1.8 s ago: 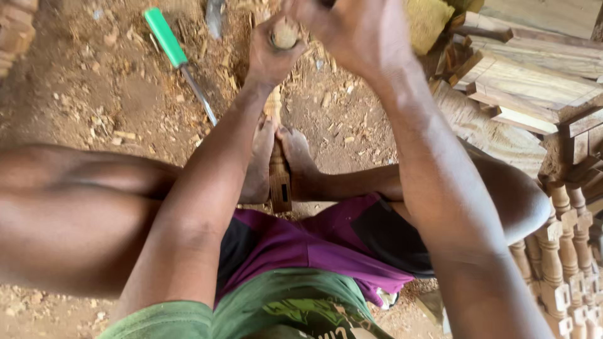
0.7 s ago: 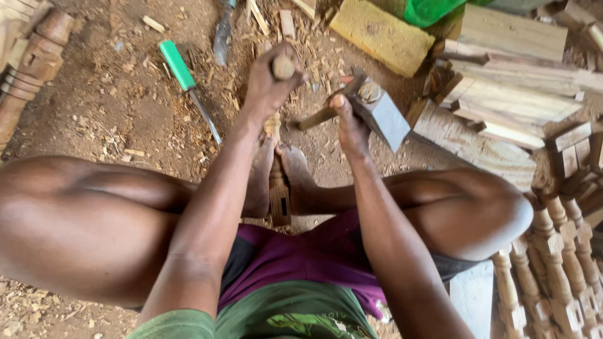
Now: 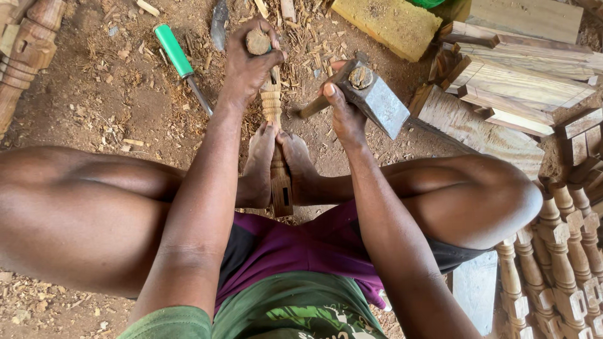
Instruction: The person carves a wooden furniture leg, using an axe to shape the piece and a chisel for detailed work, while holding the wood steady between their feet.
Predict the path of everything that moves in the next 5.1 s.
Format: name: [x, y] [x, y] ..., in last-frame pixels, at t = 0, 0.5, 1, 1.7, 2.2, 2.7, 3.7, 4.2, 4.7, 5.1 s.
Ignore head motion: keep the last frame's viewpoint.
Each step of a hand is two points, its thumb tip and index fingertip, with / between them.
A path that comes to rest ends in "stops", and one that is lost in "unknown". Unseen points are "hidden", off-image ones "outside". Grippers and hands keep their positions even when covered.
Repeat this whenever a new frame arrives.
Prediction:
short axe with wooden handle: [367, 94] [351, 93] [331, 79] [379, 73] [392, 76] [393, 75] [386, 80] [390, 76] [347, 39] outside
chisel with bright green handle: [186, 73] [186, 73] [186, 73] [186, 73] [184, 59] [194, 32] [289, 10] [272, 8] [289, 10] [275, 22]
chisel with dark green handle: [258, 42] [282, 63] [254, 42] [218, 15] [112, 113] stops
left hand: [282, 57]/[275, 36] [302, 64]/[296, 46] [291, 76]/[280, 54] [228, 31]/[198, 1] [194, 66]/[158, 44] [199, 45]/[175, 21] [286, 2]/outside [282, 1]/outside [306, 3]/outside [291, 19]/[290, 24]
right hand: [328, 87]/[335, 67] [302, 96]/[321, 54] [284, 84]/[290, 53] [340, 62]/[347, 47] [352, 57]/[356, 46] [354, 55]/[357, 45] [346, 62]/[356, 47] [348, 60]/[359, 44] [328, 17]/[337, 13] [280, 26]/[311, 12]

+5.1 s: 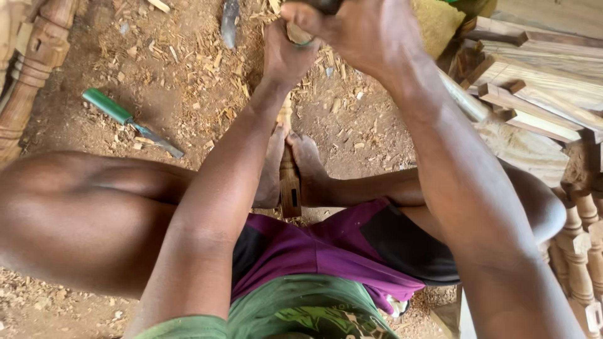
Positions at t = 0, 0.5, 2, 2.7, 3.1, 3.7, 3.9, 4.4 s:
short axe with wooden handle: [325, 5] [415, 15] [394, 90] [296, 10] [305, 11] [340, 21] [375, 68] [425, 81]
chisel with bright green handle: [300, 34] [302, 43] [264, 34] hidden hidden hidden [290, 22] [260, 10]
left hand: [312, 21]/[310, 25] [319, 39]/[309, 27] [280, 7]/[277, 18] [289, 47]/[266, 31] [300, 41]/[282, 25] [311, 35]/[300, 23] [317, 19]/[309, 20] [292, 3]/outside
right hand: [303, 34]/[334, 17] [312, 29]/[348, 16] [350, 82]/[354, 60] [263, 54]/[293, 32] [286, 61]/[322, 40] [298, 44]/[315, 20] [306, 71]/[324, 53] [388, 58]/[392, 44]

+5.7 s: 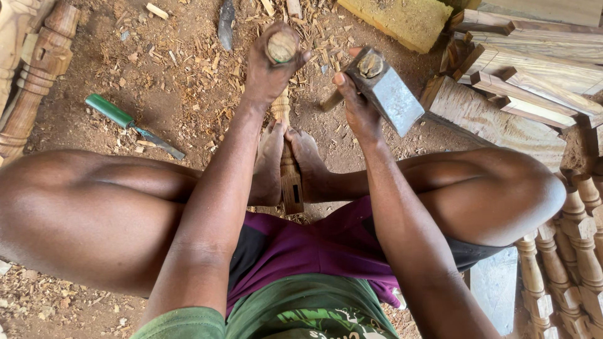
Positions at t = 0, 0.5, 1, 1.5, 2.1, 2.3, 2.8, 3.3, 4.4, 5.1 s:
short axe with wooden handle: [383, 89] [306, 46] [332, 48] [311, 49] [335, 43] [389, 72] [397, 91] [388, 79] [345, 164] [345, 164]
chisel with bright green handle: [281, 50] [247, 57] [227, 61] [246, 54] [275, 43] [291, 68] hidden [253, 45] outside outside
turned wooden furniture leg: [283, 121] [283, 121] [283, 121] [283, 121] [283, 121] [283, 121] [283, 121] [283, 121] [285, 111] outside
left hand: [310, 56]/[296, 39] [292, 61]/[284, 46] [305, 59]/[303, 52] [307, 62]/[306, 52] [303, 65]/[299, 46] [314, 77]/[302, 72] [307, 32]/[293, 28] [263, 52]/[246, 39] [292, 97]/[269, 75] outside
right hand: [339, 77]/[350, 55] [274, 81]/[291, 36] [306, 44]/[280, 34] [285, 72]/[294, 51] [290, 79]/[300, 53] [325, 73]/[346, 39] [348, 78]/[355, 62] [326, 90]/[346, 68] [307, 124]/[317, 100] [333, 65]/[358, 36]

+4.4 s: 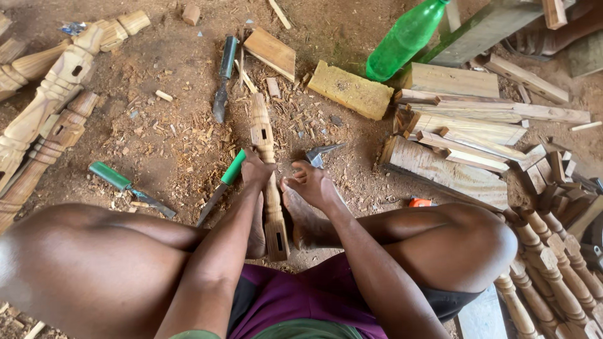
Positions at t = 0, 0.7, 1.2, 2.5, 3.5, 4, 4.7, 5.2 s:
turned wooden furniture leg: [268, 174] [345, 79] [313, 92] [307, 90] [268, 111] [231, 116] [253, 122] [303, 76]
left hand: [272, 163]/[252, 147] [280, 86]/[270, 57] [221, 71]/[218, 63] [268, 123]/[267, 123] [240, 103]/[246, 96] [224, 96]/[251, 90] [236, 88]/[273, 93] [247, 89]/[254, 87]
right hand: [287, 182]/[294, 163] [304, 134]/[320, 114] [307, 134]/[322, 119] [305, 127]/[321, 110] [282, 152]/[295, 129] [266, 170]/[279, 139] [265, 185]/[278, 141] [301, 122]/[294, 116]

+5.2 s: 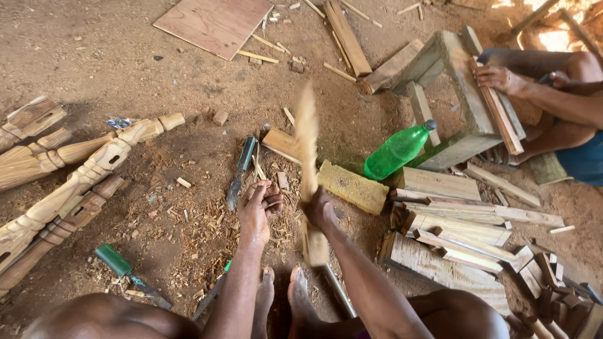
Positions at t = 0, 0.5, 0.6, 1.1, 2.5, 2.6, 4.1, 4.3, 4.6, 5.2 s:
short axe with wooden handle: [336, 287] [336, 287] [336, 287] [336, 287] [336, 287] [336, 287] [342, 200] [329, 189] [317, 176] [317, 171]
chisel with bright green handle: [219, 282] [219, 282] [219, 282] [219, 282] [219, 282] [219, 282] [253, 201] [248, 204] [254, 208] [265, 215]
turned wooden furniture leg: [309, 174] [298, 217] [290, 228] [281, 239] [268, 274] [267, 275] [272, 268] stops
left hand: [261, 184]/[267, 182] [291, 199]/[283, 191] [300, 206]/[293, 199] [292, 224]/[269, 217] [267, 264]/[255, 263] [266, 261]/[253, 264] [272, 199]/[264, 200] [267, 199]/[262, 204] [273, 201]/[266, 204] [278, 211]/[275, 214]
right hand: [302, 210]/[296, 204] [287, 253]/[293, 226] [283, 260]/[290, 232] [286, 251]/[282, 242] [276, 283]/[276, 277] [276, 282]/[278, 277] [315, 213]/[327, 203] [305, 210]/[327, 191] [317, 211]/[318, 192] [303, 205]/[307, 184]

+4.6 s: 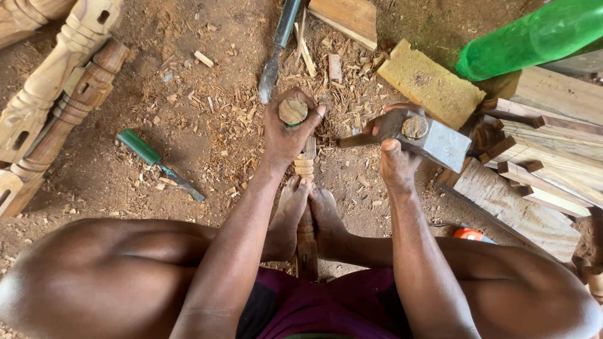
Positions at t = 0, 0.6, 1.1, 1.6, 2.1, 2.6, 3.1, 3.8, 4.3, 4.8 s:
short axe with wooden handle: [426, 137] [428, 130] [405, 150] [422, 153] [428, 156] [431, 164] [447, 185] [395, 191] [406, 199] [368, 167]
chisel with bright green handle: [293, 112] [309, 117] [318, 138] [327, 157] [327, 200] [334, 135] [314, 140] hidden hidden hidden
left hand: [321, 109]/[311, 111] [326, 119]/[322, 123] [335, 145]/[328, 129] [335, 139]/[330, 143] [346, 202]/[340, 196] [336, 131]/[328, 110] [325, 133]/[319, 123] [337, 155]/[336, 139] [338, 141]/[337, 128] [327, 143]/[340, 126]
right hand: [385, 144]/[394, 105] [368, 144]/[383, 101] [326, 157]/[339, 127] [370, 148]/[377, 127] [380, 147]/[379, 137] [382, 148]/[380, 138] [395, 164]/[402, 137] [348, 188]/[355, 148] [325, 180]/[345, 143] [318, 166]/[338, 143]

